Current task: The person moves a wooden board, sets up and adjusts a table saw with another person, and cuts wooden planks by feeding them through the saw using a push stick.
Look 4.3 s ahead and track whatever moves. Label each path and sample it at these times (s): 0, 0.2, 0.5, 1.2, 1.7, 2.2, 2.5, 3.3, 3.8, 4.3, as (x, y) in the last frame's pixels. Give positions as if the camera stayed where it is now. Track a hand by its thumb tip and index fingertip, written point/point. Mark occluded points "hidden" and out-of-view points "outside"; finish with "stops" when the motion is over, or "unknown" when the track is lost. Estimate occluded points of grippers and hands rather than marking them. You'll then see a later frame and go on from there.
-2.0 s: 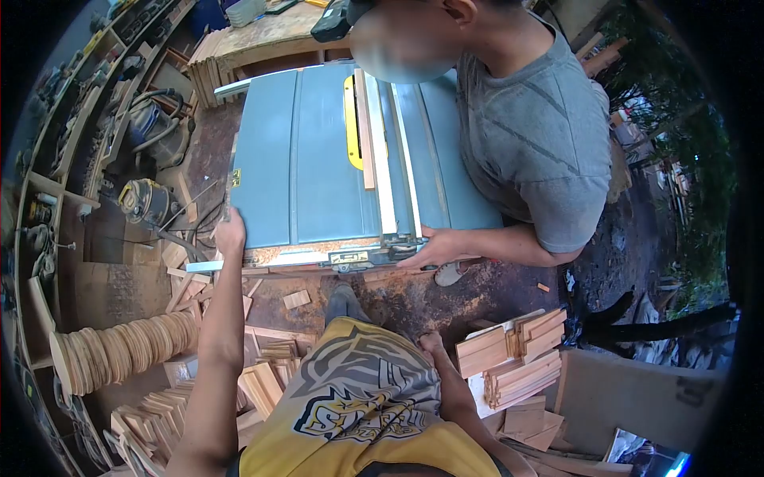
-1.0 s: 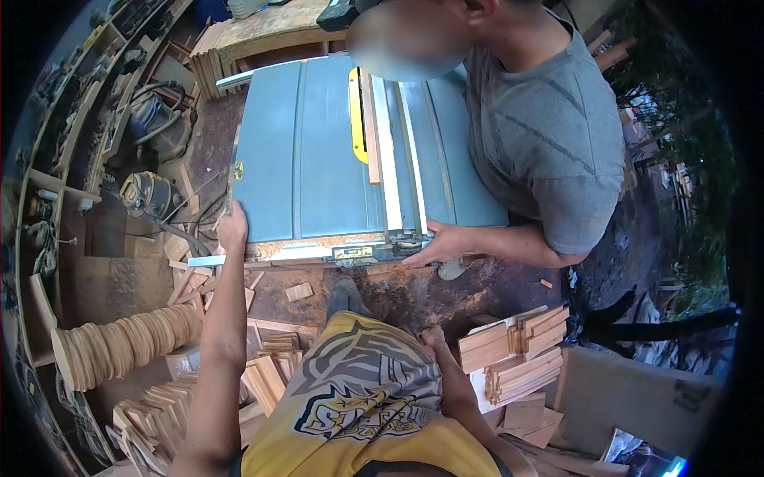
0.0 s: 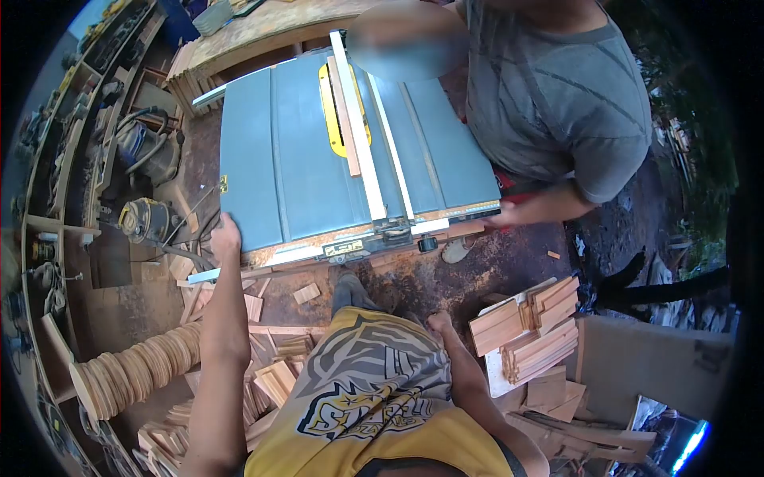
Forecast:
left hand: (225, 212)/(222, 234) (225, 213)/(221, 234) (227, 212)/(220, 234) (226, 216)/(218, 221) (226, 215)/(223, 221) (225, 217)/(222, 224) (224, 208)/(217, 218) (238, 229)/(220, 224) (262, 268)/(241, 255) (271, 266)/(250, 255)
right hand: (429, 316)/(428, 317) (429, 318)/(428, 316) (428, 320)/(430, 318) (429, 322)/(429, 324) (433, 323)/(429, 323) (433, 320)/(432, 319) (435, 325)/(434, 326) (418, 316)/(415, 316) (428, 288)/(438, 272) (403, 271)/(398, 264)

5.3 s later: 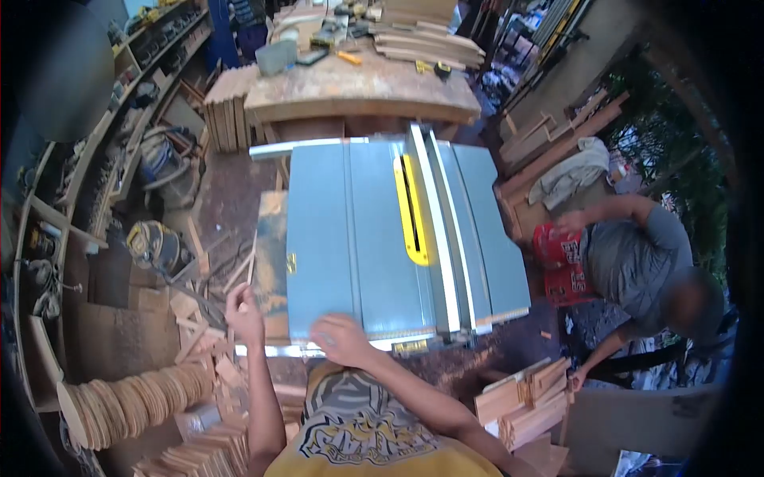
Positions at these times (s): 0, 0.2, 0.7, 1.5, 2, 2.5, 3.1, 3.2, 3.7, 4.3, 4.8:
black plastic push stick: hidden hidden hidden hidden hidden (371, 19) (371, 19) (371, 19) (371, 19) (346, 42) (316, 73)
left hand: (250, 290)/(247, 284) (295, 192)/(289, 199) (360, 187)/(348, 170) (383, 356)/(364, 334) (271, 333)/(263, 314) (258, 339)/(262, 335) (302, 67)/(305, 66) (319, 53)/(322, 51) (359, 27)/(361, 24) (361, 33)/(355, 30) (276, 222)/(292, 213)
right hand: (315, 338)/(317, 333) (415, 289)/(420, 292) (443, 290)/(471, 276) (447, 308)/(450, 296) (308, 306)/(312, 281) (284, 268)/(305, 238) (314, 132)/(336, 126) (321, 120)/(342, 117) (321, 124)/(329, 130) (322, 121)/(331, 126) (260, 211)/(266, 212)

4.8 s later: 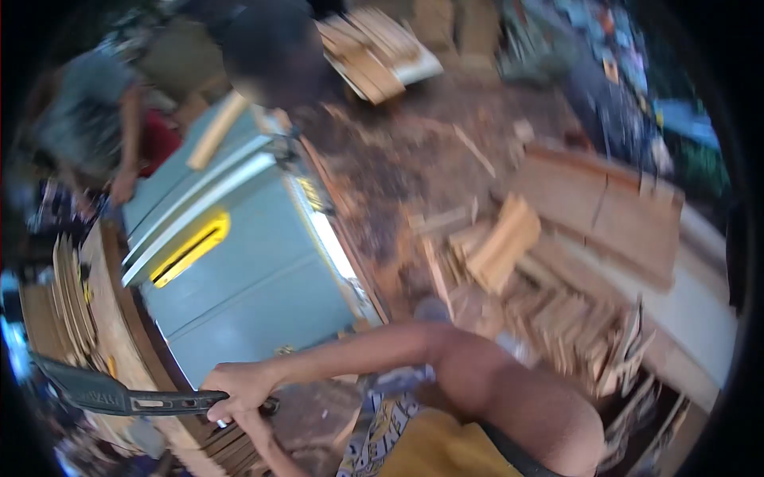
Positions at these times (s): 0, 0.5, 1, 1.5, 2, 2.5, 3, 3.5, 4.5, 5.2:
black plastic push stick: (125, 399) (183, 330) (360, 254) (336, 212) (332, 224) (354, 49) (282, 62) (289, 104) (274, 96) (284, 147)
light wooden plank: (217, 131) (217, 131) (217, 131) (217, 131) (217, 131) (221, 125) (277, 147) (281, 191) (288, 234) (274, 199)
left hand: (237, 392)/(227, 377) (381, 325)/(335, 320) (378, 309)/(321, 318) (365, 294)/(317, 312) (377, 169)/(347, 167) (258, 90)/(234, 83) (223, 141)/(208, 166) (270, 218)/(252, 249) (267, 234)/(247, 210) (259, 197)/(263, 235)
right hand: (215, 419)/(218, 411) (347, 322)/(340, 309) (419, 246)/(419, 237) (381, 166)/(381, 164) (373, 154)/(371, 148) (397, 57)/(400, 57) (331, 51)/(334, 55) (330, 155)/(338, 141) (323, 103)/(334, 103) (339, 123)/(343, 118)

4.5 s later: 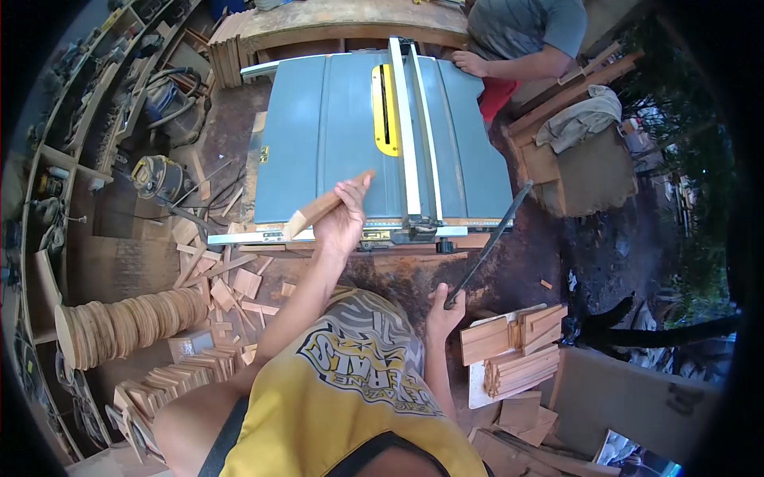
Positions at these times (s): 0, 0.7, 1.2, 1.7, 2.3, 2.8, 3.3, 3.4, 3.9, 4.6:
black plastic push stick: (489, 244) (439, 236) (427, 252) (442, 250) (460, 251) (443, 250) (409, 249) (410, 249) (408, 252) (407, 217)
light wooden plank: (328, 204) (379, 205) (390, 195) (390, 195) (390, 195) (390, 195) (387, 182) (386, 180) (388, 172) (388, 149)
left hand: (336, 186)/(369, 177) (387, 192)/(358, 182) (385, 244)/(374, 202) (369, 264)/(363, 245) (309, 230)/(329, 222) (371, 270)/(358, 247) (386, 241)/(377, 203) (384, 240)/(376, 201) (386, 228)/(374, 194) (382, 198)/(378, 181)
right hand: (444, 285)/(441, 295) (420, 290)/(425, 297) (428, 312)/(440, 294) (438, 323)/(445, 298) (454, 325)/(466, 301) (448, 336)/(457, 313) (424, 357)/(431, 317) (416, 360)/(424, 317) (415, 360)/(421, 318) (414, 323)/(426, 273)

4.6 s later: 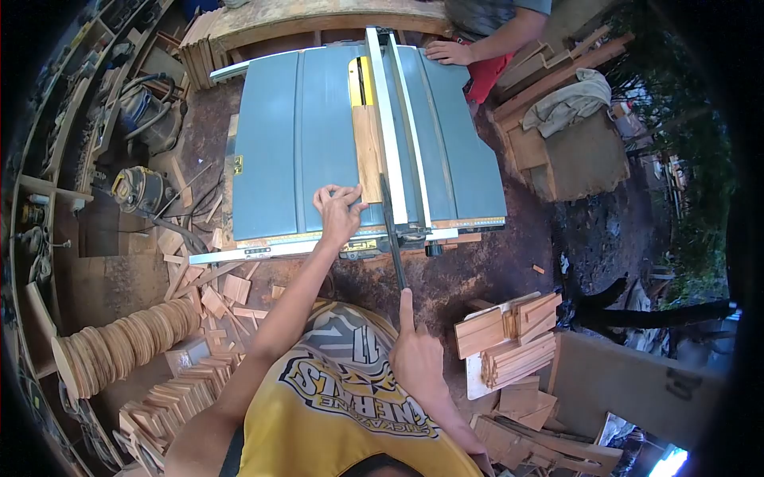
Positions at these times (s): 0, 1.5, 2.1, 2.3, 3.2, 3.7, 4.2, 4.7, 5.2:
black plastic push stick: (393, 233) (383, 179) (377, 160) (377, 155) (371, 119) (362, 66) (367, 46) (356, 104) (368, 195)
light wooden plank: (369, 154) (361, 114) (353, 98) (353, 92) (356, 79) (360, 80) (322, 77) (195, 208) (344, 222)
left hand: (365, 206)/(360, 188) (352, 157)/(356, 151) (328, 148)/(338, 133) (334, 124)/(347, 110) (336, 96)/(351, 87) (346, 61)/(345, 61) (322, 38)/(314, 41) (181, 135)/(190, 135) (326, 173)/(320, 161)
right hand: (406, 344)/(416, 292) (400, 275)/(409, 231) (387, 250)/(406, 205) (390, 246)/(405, 199) (392, 195)/(399, 161) (383, 108)/(384, 83) (395, 81)/(396, 66) (368, 187)/(381, 167) (360, 282)/(376, 276)

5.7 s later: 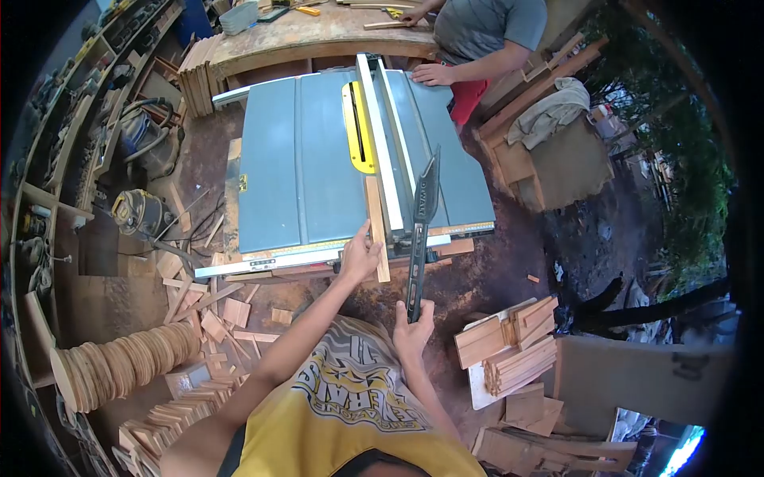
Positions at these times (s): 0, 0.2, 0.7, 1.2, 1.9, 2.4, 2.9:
black plastic push stick: (420, 236) (421, 244) (398, 260) (397, 245) (397, 242) (393, 249) (387, 227)
light wooden plank: (377, 228) (379, 227) (379, 219) (381, 213) (376, 190) (373, 180) (369, 162)
left hand: (379, 245)/(362, 222) (386, 248)/(367, 220) (363, 232)/(369, 214) (380, 272)/(373, 238) (379, 244)/(373, 215) (375, 231)/(369, 207) (371, 212)/(368, 203)
right hand: (401, 303)/(410, 306) (407, 313)/(415, 315) (417, 353)/(422, 321) (413, 341)/(418, 291) (412, 337)/(418, 288) (408, 349)/(412, 300) (407, 320)/(409, 273)

